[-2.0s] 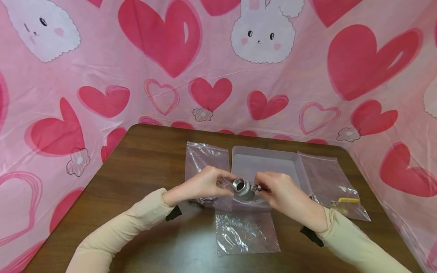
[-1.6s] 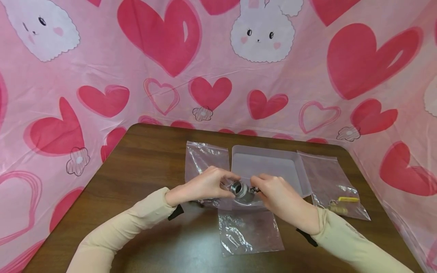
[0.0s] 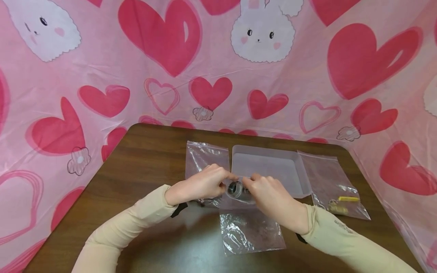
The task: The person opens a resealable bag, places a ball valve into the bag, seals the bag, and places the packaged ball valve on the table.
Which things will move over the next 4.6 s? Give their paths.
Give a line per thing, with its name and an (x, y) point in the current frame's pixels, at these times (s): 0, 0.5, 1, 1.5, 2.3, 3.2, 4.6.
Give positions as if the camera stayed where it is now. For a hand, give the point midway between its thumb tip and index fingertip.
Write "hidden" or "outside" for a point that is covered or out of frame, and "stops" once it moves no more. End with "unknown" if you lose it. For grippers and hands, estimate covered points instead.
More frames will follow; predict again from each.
steel ball valve with blue handle: (240, 192) (237, 211) (235, 214) (238, 213) (239, 214) (237, 219) (238, 209)
clear resealable plastic bag: (248, 215) (244, 221) (242, 222) (242, 221) (244, 218) (248, 195) (251, 190)
left hand: (232, 184) (236, 186) (234, 189) (238, 194) (225, 186) (225, 173) (229, 169)
right hand: (253, 189) (245, 206) (242, 208) (257, 204) (275, 197) (286, 183) (284, 180)

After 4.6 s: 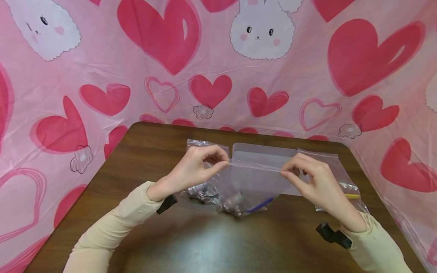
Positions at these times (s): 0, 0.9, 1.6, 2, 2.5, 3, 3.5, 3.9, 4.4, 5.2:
left hand: (228, 166) (227, 167) (231, 167) (229, 168) (235, 172) (239, 174) (242, 173) (234, 172) (229, 161) (227, 164)
right hand: (283, 177) (275, 176) (269, 174) (262, 173) (258, 173) (255, 174) (249, 177) (259, 179) (276, 174) (291, 178)

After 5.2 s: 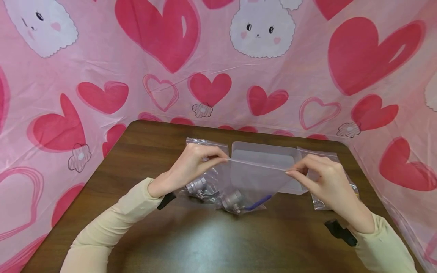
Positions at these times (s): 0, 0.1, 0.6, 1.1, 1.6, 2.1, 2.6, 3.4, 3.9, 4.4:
steel ball valve with blue handle: (237, 202) (237, 204) (236, 203) (236, 205) (235, 205) (228, 211) (213, 218) (190, 219) (179, 216) (171, 207)
clear resealable plastic bag: (251, 185) (251, 186) (250, 187) (252, 188) (249, 185) (241, 184) (222, 188) (197, 186) (185, 184) (177, 177)
left hand: (227, 163) (228, 163) (229, 164) (229, 164) (226, 160) (214, 156) (194, 154) (168, 148) (157, 145) (152, 140)
right hand: (290, 177) (295, 179) (294, 180) (270, 207) (265, 208) (260, 207) (245, 210) (220, 205) (205, 206) (197, 209)

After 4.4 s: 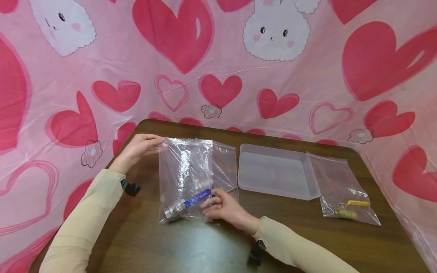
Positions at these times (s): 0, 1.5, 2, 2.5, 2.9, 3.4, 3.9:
steel ball valve with blue handle: (181, 207) (162, 186) (161, 183) (161, 181) (161, 181) (161, 181) (162, 184)
clear resealable plastic bag: (186, 177) (171, 166) stops
left hand: (163, 140) (156, 132) (159, 133) (163, 136) (161, 136) (159, 137) (162, 133)
right hand: (205, 209) (182, 207) (179, 202) (179, 201) (178, 202) (182, 203) (202, 192)

